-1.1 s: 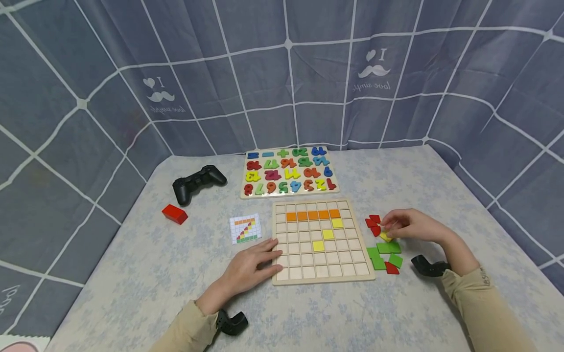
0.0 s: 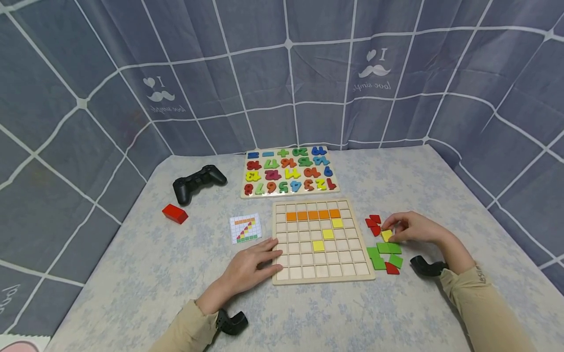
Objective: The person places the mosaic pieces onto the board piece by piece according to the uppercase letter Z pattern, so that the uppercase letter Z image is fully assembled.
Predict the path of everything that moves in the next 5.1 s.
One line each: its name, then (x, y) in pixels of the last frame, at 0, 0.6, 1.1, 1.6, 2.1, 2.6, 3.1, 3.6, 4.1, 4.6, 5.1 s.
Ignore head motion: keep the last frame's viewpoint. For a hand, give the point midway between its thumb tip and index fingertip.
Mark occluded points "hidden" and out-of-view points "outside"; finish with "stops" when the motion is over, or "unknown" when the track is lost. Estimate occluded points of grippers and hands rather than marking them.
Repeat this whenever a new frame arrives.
yellow square tile: (387, 235) (347, 236) (307, 259) stops
red quarter-circle tile: (375, 219) (375, 219) (375, 219) (375, 219) (375, 219) (375, 219) (375, 219) (375, 217) (375, 216) (365, 209) (327, 223)
right hand: (384, 236) (347, 235) (304, 257) (324, 236) (354, 207) (363, 207) (369, 211) (371, 215) (371, 216) (358, 213) (327, 221)

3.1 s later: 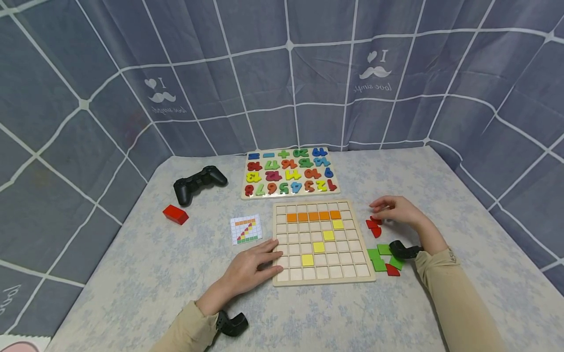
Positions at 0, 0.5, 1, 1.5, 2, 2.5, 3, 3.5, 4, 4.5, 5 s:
red quarter-circle tile: (376, 221) (375, 218) (375, 217) (365, 210) (328, 224) stops
right hand: (369, 212) (372, 216) (371, 218) (359, 215) (327, 222) (328, 218) (354, 217) (362, 221) stops

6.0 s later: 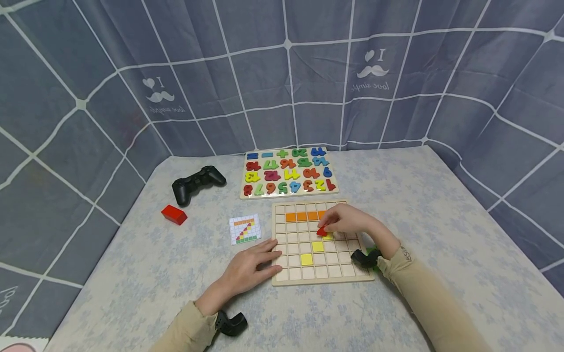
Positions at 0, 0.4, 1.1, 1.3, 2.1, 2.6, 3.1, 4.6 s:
red quarter-circle tile: (375, 231) (375, 231) (375, 231) (375, 231) (376, 232) (374, 230) (359, 227) (306, 248)
right hand: (319, 229) (312, 234) (356, 223) (363, 225) (371, 229) (369, 231) (353, 227) (359, 237)

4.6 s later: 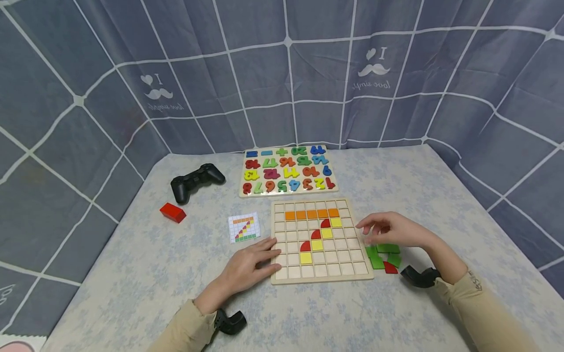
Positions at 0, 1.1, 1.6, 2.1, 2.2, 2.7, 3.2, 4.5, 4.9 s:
red quarter-circle tile: (390, 268) (389, 266) (386, 263) (383, 259) (373, 255) (298, 256) (295, 260) stops
right hand: (358, 236) (383, 267) (383, 266) (380, 263) (370, 259) (297, 259) (289, 260) (340, 238) (361, 236)

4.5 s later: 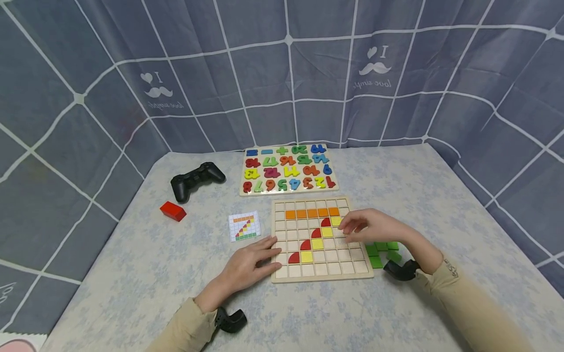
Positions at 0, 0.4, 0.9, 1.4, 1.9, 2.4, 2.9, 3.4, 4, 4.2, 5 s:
green square tile: (382, 246) (382, 246) (382, 246) (381, 244) (381, 243) (346, 240) (294, 271) stops
right hand: (340, 237) (361, 235) (368, 238) (373, 244) (375, 245) (343, 243) (291, 269) (309, 269) (350, 248) (362, 248) (368, 250)

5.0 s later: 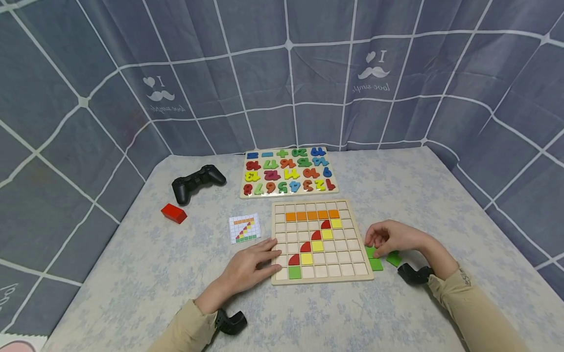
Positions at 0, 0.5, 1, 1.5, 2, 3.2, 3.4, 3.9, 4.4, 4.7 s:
green square tile: (372, 252) (372, 248) (310, 270) stops
green square tile: (375, 265) (375, 265) (375, 265) (375, 265) (375, 265) (375, 265) (376, 263) (372, 269) (325, 272) (322, 270)
right hand: (368, 252) (369, 252) (308, 269) (312, 270) (349, 261) (370, 265) (372, 265) (370, 274) (326, 272) (320, 269)

